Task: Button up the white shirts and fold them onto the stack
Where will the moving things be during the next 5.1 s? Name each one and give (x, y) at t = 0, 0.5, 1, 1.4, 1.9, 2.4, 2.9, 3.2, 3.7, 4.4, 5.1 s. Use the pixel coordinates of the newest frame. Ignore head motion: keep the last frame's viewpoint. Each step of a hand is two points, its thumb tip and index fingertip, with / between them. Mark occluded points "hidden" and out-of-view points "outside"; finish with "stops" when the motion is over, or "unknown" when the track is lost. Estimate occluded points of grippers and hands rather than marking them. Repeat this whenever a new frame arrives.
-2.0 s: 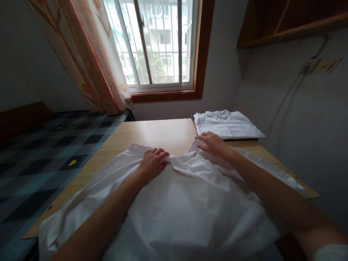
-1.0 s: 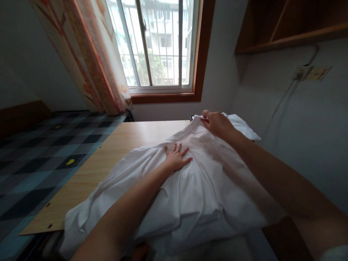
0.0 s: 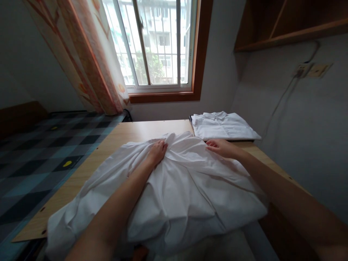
left hand: (167, 144)/(167, 147) (163, 141)/(163, 144) (161, 142)/(161, 145) (159, 139)/(160, 143) (158, 142)/(158, 142) (161, 145)/(161, 147) (162, 142)/(161, 144) (163, 142)/(162, 144) (170, 146)/(169, 146) (176, 136)/(173, 142) (178, 126)/(177, 132)
right hand: (206, 148)/(206, 149) (231, 175)/(236, 174) outside (208, 161)/(216, 168) (227, 172)/(233, 182) (216, 160)/(214, 157) (234, 132)/(237, 133) (271, 112)/(275, 111) (228, 134)/(227, 131) (196, 139)/(197, 138) (200, 132)/(203, 134)

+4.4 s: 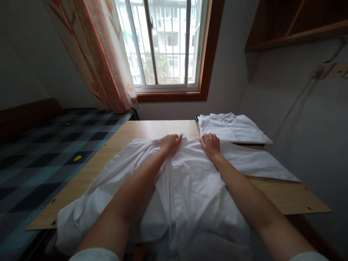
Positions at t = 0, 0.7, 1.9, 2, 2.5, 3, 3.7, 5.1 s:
left hand: (182, 136)/(178, 143) (183, 126)/(182, 132) (189, 150)/(189, 144) (189, 154)/(188, 147) (193, 159)/(190, 148) (186, 153)/(182, 144) (186, 154)/(183, 146) (141, 145)/(144, 145)
right hand: (201, 140)/(202, 139) (206, 133)/(209, 135) (208, 136)/(212, 137) (209, 136)/(213, 137) (198, 139)/(194, 138) (187, 146)/(186, 141) (186, 144)/(185, 140) (180, 148)/(180, 144)

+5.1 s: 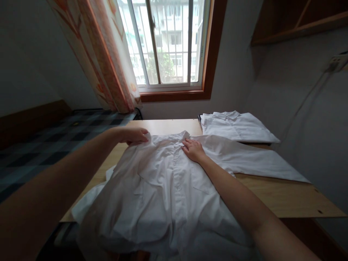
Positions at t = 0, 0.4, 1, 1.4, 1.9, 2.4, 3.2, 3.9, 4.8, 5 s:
left hand: (143, 144)/(146, 143) (179, 155)/(180, 156) (154, 146)/(154, 147) (139, 162)/(134, 166) (92, 124)/(84, 127) (87, 143)/(77, 148) (163, 136)/(160, 138) (164, 140)/(166, 140) (173, 153)/(171, 144) (172, 153)/(169, 144)

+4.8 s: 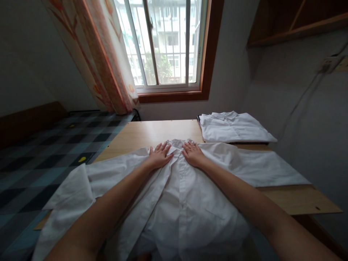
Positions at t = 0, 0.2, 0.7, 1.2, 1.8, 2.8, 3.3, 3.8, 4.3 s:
left hand: (173, 154)/(171, 146) (172, 154)/(169, 146) (172, 156)/(171, 150) (173, 148)/(174, 147) (165, 142)/(164, 144) (163, 138)/(162, 138) (169, 142)/(170, 140) (182, 150)/(181, 150) (182, 150)/(180, 151)
right hand: (183, 152)/(182, 146) (182, 151)/(181, 145) (194, 147)/(191, 143) (192, 146)/(190, 146) (189, 140)/(191, 137) (194, 137)/(193, 138) (193, 140)/(189, 136) (193, 137)/(191, 134) (190, 139)/(192, 144)

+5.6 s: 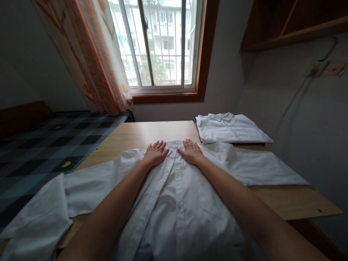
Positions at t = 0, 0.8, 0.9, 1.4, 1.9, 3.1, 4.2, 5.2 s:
left hand: (168, 150)/(166, 143) (163, 158)/(165, 152) (163, 160)/(164, 152) (161, 158)/(163, 148) (153, 157)/(154, 149) (153, 155)/(157, 150) (172, 144)/(172, 144) (171, 149)/(174, 149)
right hand: (178, 149)/(183, 141) (182, 146)/(183, 138) (184, 145)/(183, 138) (162, 187)/(163, 185) (182, 185)/(181, 188) (178, 170)/(173, 169) (180, 146)/(179, 146) (183, 145)/(181, 145)

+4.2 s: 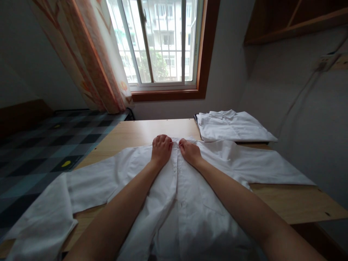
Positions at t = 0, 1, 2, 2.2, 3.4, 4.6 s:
left hand: (172, 143)/(172, 143) (171, 148)/(174, 148) (176, 152)/(176, 151) (174, 152)/(178, 148) (174, 150)/(175, 150) (175, 148)/(175, 151)
right hand: (181, 145)/(179, 145) (184, 145)/(182, 144) (177, 147)/(182, 152) (177, 150)/(180, 151) (180, 149)/(176, 150) (178, 149)/(177, 151)

